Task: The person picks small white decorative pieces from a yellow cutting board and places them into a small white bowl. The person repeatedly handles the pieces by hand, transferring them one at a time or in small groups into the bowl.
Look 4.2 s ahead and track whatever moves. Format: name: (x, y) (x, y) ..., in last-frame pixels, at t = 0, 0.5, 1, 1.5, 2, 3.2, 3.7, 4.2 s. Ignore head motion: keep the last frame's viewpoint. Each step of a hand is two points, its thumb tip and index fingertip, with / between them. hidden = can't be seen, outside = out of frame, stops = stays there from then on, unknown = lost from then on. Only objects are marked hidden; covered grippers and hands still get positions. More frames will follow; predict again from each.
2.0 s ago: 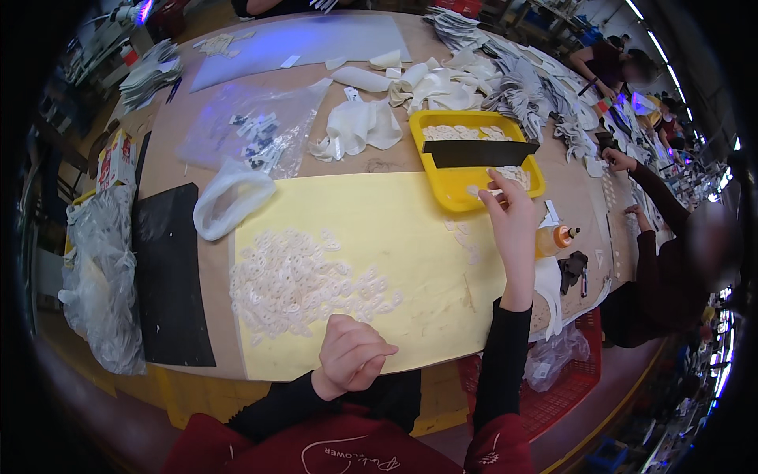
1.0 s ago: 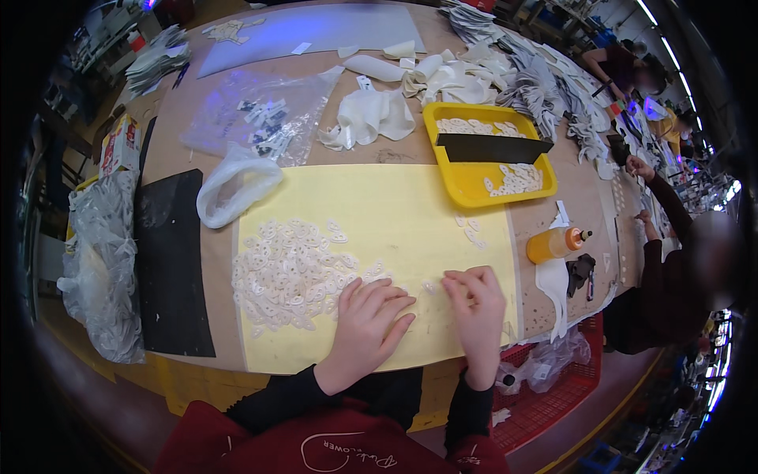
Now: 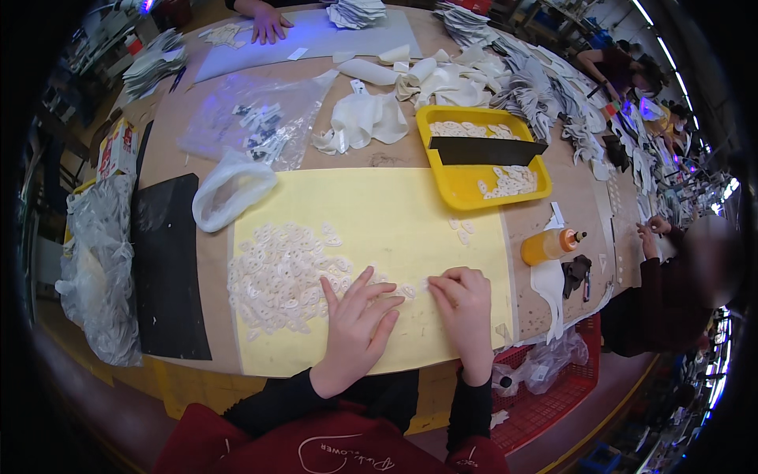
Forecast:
left hand: (393, 314)/(399, 303) (385, 313)/(393, 306) (385, 316)/(392, 309) (383, 315)/(389, 308) (383, 316)/(390, 308) (380, 313)/(388, 307) (382, 310)/(387, 302) (306, 334)/(261, 282)
right hand: (437, 287)/(438, 278) (463, 243)/(465, 235) (456, 279)/(459, 266) (466, 230)/(472, 221) (438, 276)/(435, 263) (450, 274)/(449, 266) (474, 268)/(473, 250) (362, 317)/(371, 257)

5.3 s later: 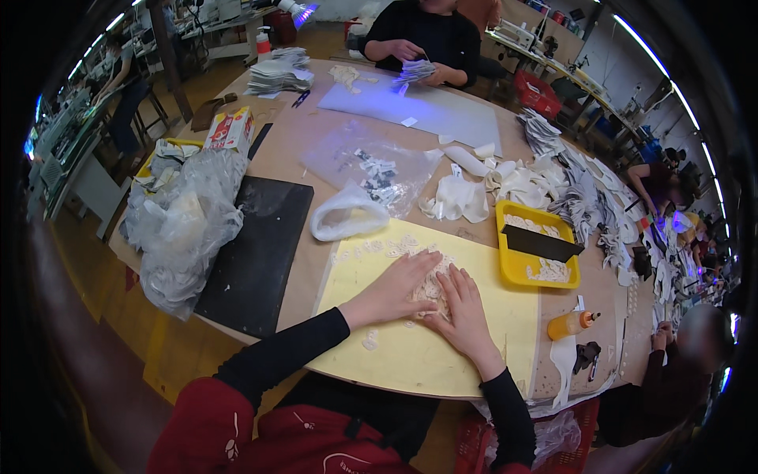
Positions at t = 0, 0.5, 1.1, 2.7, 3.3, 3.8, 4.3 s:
small white rolled plastic bag: (349, 216) (349, 216) (349, 216) (363, 287) (352, 284) (350, 293) (327, 284)
pile of small white decorative pieces: (426, 288) (426, 286) (449, 276) (448, 294) stops
left hand: (432, 306)/(434, 258) (380, 275)/(372, 238) (437, 282)/(434, 246) (331, 292)/(340, 272) (309, 305)/(330, 279) (315, 297)/(335, 275) (306, 297)/(317, 287)
right hand: (424, 318)/(439, 276) (350, 346)/(339, 318) (427, 334)/(429, 303) (382, 340)/(374, 322) (341, 307)/(331, 288) (362, 324)/(337, 309) (364, 317)/(343, 298)

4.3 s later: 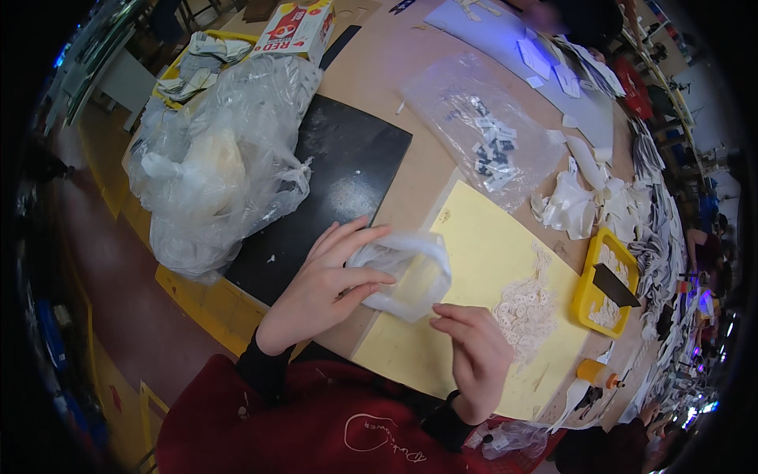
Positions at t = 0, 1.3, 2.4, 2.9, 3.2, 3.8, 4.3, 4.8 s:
handful of small white decorative pieces: hidden hidden (542, 328) (432, 353) (430, 349) (408, 348) (396, 334) (380, 327)
left hand: (374, 290)/(391, 281) (395, 310)/(417, 301) (458, 347)/(473, 346) (439, 323)/(461, 330) (432, 321)/(454, 327) (419, 324)/(440, 324) (412, 335)/(422, 335) (393, 326)/(402, 318)
right hand: (444, 341)/(429, 319) (476, 338)/(497, 305) (525, 320)/(532, 318) (437, 361)/(430, 346) (451, 359)/(454, 339) (448, 340)/(451, 331) (426, 339)/(422, 326) (431, 316)/(426, 292)

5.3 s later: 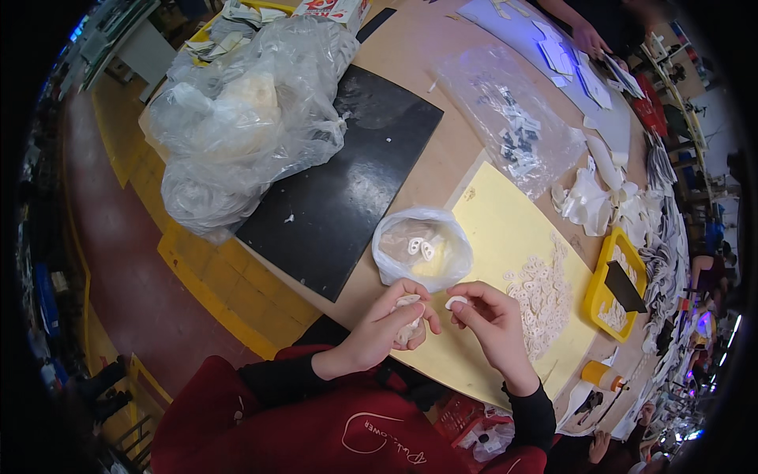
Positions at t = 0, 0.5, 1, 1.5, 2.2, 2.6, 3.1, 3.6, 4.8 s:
handful of small white decorative pieces: (409, 320) (407, 329) (417, 332) (420, 325) (422, 329) (419, 328) (423, 331) (416, 335) (410, 335)
left hand: (418, 303)/(429, 304) (419, 313)/(441, 313) (427, 302)/(454, 301) (429, 299)/(453, 298) (433, 303)/(456, 304) (430, 303)/(455, 303) (434, 308)/(456, 310) (427, 310)/(453, 314) (423, 309)/(446, 314)
right hand: (451, 310)/(445, 297) (441, 282)/(440, 272) (447, 337)/(446, 312) (457, 321)/(456, 307) (479, 303)/(472, 282) (473, 278)/(465, 250) (460, 301)/(458, 281) (445, 270)/(448, 248) (442, 276)/(440, 268)

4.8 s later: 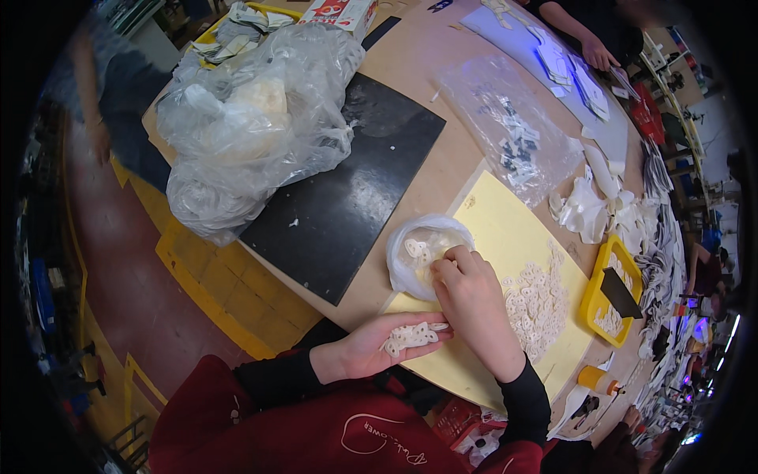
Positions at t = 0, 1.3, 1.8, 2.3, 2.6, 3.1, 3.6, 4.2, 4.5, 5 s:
left hand: (422, 314)/(445, 319) (422, 314)/(445, 320) (423, 316)/(446, 321) (422, 316)/(447, 321) (422, 315)/(446, 322) (413, 306)/(436, 311) (422, 304)/(447, 307) (418, 302)/(447, 303) (414, 307)/(440, 312) (421, 305)/(446, 305)
right hand: (441, 282)/(440, 273) (421, 259)/(424, 249) (452, 282)/(444, 268) (447, 278)/(438, 263) (456, 283)/(441, 260) (444, 332)/(439, 310) (452, 329)/(454, 310) (457, 305)/(462, 290) (426, 334)/(431, 313) (458, 309)/(454, 299)

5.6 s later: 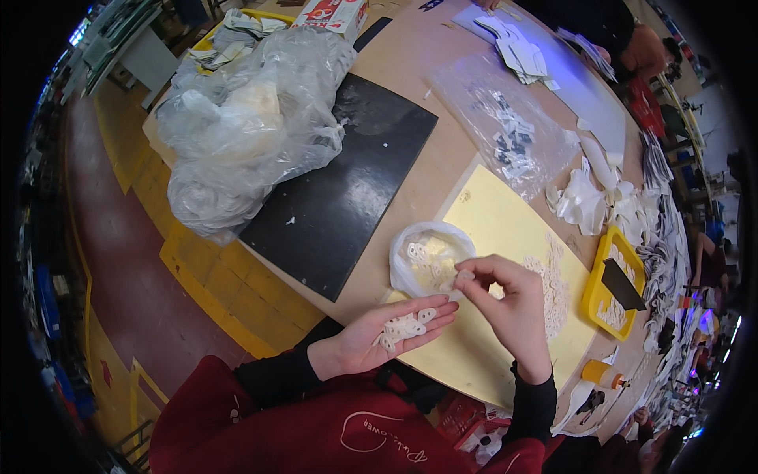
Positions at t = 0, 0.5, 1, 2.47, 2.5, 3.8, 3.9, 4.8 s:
handful of small white decorative pieces: (403, 329) (405, 330) (399, 329) (396, 331) (396, 332) (390, 327) (387, 327) (403, 323)
left hand: (415, 300)/(445, 299) (412, 299)/(436, 298) (410, 292)/(444, 291) (398, 283)/(441, 288) (396, 283)/(438, 289) (394, 273)/(439, 282) (394, 272)/(440, 281) (410, 283)/(446, 283)
right hand: (458, 286)/(459, 270) (432, 326)/(433, 309) (455, 286)/(457, 268) (446, 291)/(448, 256) (436, 305)/(434, 272) (436, 298)/(436, 285) (444, 282)/(446, 268) (440, 310)/(436, 300)

